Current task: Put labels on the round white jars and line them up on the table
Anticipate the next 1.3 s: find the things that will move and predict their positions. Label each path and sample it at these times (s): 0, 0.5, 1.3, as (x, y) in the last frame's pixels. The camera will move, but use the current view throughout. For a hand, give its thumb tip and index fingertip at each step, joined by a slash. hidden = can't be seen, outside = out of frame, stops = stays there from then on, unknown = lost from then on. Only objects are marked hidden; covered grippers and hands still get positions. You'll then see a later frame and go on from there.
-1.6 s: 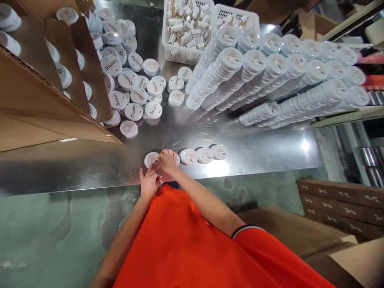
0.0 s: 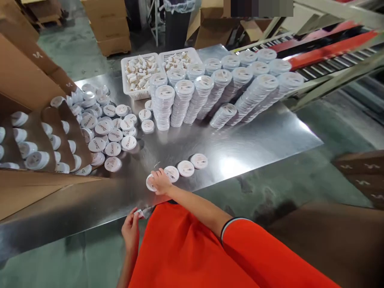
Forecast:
round white jar: (153, 182) (169, 174) (171, 175)
strip of barcode labels: (141, 213) (148, 209) (160, 204)
left hand: (137, 214)/(142, 219) (143, 207)/(145, 212) (156, 201)/(155, 203)
right hand: (157, 193)/(151, 181) (170, 181)/(171, 168) (200, 168)/(199, 159)

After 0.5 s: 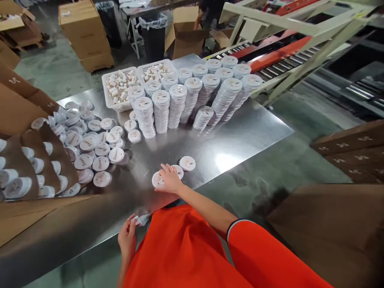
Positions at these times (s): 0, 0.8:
strip of barcode labels: (140, 220) (152, 212)
left hand: (134, 219)/(137, 223) (147, 210)/(147, 213)
right hand: (160, 187)/(160, 174) (189, 170)/(186, 161)

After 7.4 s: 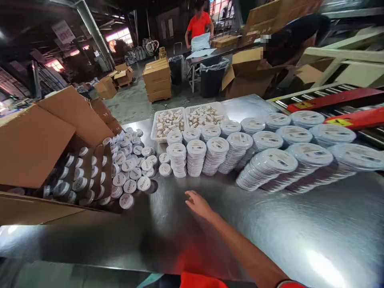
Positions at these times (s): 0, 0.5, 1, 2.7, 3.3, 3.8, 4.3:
round white jar: (143, 184) (143, 184) (147, 182) (136, 227) (133, 229) (136, 233) (133, 233)
round white jar: (165, 170) (162, 156) (186, 227) stops
round white jar: hidden hidden (165, 155) (165, 195) stops
strip of barcode labels: hidden hidden (151, 205) (143, 260) (112, 267) (134, 266) (129, 261)
right hand: (188, 201)/(184, 195) (156, 163)/(160, 156) (154, 163)/(158, 156) unknown

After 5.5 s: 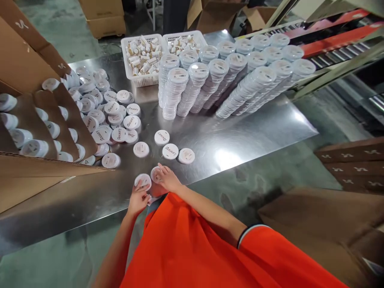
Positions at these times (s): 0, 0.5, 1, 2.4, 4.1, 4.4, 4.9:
round white jar: (187, 156) (185, 156) (176, 168) stops
round white jar: (170, 151) (170, 151) (170, 151) (193, 162) stops
round white jar: (162, 138) (162, 138) (162, 138) (162, 138) hidden (211, 155) (216, 159)
strip of barcode labels: (149, 200) (156, 197) (157, 198) (156, 195) (155, 194) (162, 190) (182, 191)
left hand: (148, 196)/(145, 202) (154, 193)/(152, 200) (155, 194)/(154, 200) (153, 191)/(152, 198) (149, 191)/(150, 199) (160, 188)/(158, 189) (179, 191)/(177, 197)
right hand: (159, 180)/(155, 171) (183, 165)/(187, 149) (174, 176)/(177, 162) (195, 157)/(200, 158) unknown

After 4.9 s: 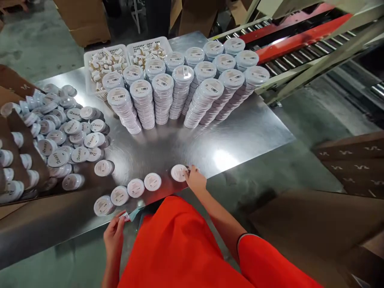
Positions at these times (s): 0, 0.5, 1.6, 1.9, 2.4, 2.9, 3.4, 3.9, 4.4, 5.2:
round white jar: (179, 173) (170, 176) stops
strip of barcode labels: (131, 214) (128, 219) (147, 204) (155, 199) (163, 201) (172, 199) (174, 195) (168, 195) (160, 194) (155, 197)
small barcode label: hidden hidden hidden hidden (162, 193) (173, 179) stops
left hand: (124, 216)/(127, 220) (120, 221)/(123, 224) (149, 205)/(148, 201) (156, 200)/(155, 205) (161, 195)/(158, 204) (172, 198)/(172, 200) (170, 197)/(171, 200) (170, 196)/(172, 200) (158, 191)/(161, 189) (154, 195)/(155, 201)
right hand: (184, 172)/(189, 167) (174, 185)/(171, 173) (149, 203)/(149, 204) (157, 199)/(158, 196) (165, 192)/(165, 195) (175, 177)/(174, 180) (174, 177)/(172, 179) (173, 176)/(175, 176) (160, 194)/(159, 189) (155, 193)/(157, 195)

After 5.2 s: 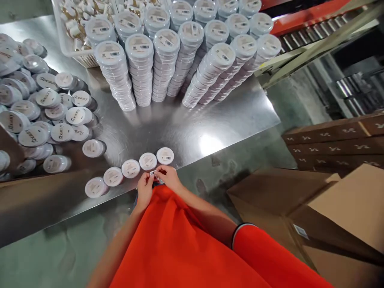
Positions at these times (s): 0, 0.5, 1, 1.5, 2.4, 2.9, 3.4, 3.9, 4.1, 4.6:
strip of barcode labels: (154, 176) (156, 175) (158, 177) (158, 178) (141, 184) (138, 186) (145, 189) stops
small barcode label: hidden hidden hidden hidden hidden (138, 182) (135, 171) stops
left hand: (154, 174)/(154, 179) (151, 170)/(152, 179) (157, 176)/(159, 179) (156, 177)/(159, 179) (139, 184)/(139, 180) (136, 184)/(138, 190) (140, 183)/(142, 188) (140, 183)/(143, 184) stops
right hand: (154, 172)/(156, 174) (155, 162)/(154, 165) (154, 159)/(153, 162) (152, 160)/(154, 160) (141, 183)/(140, 180) (138, 184)/(141, 184) (139, 167)/(139, 169) (139, 167)/(139, 170) (139, 167)/(139, 170) (138, 164)/(141, 163)

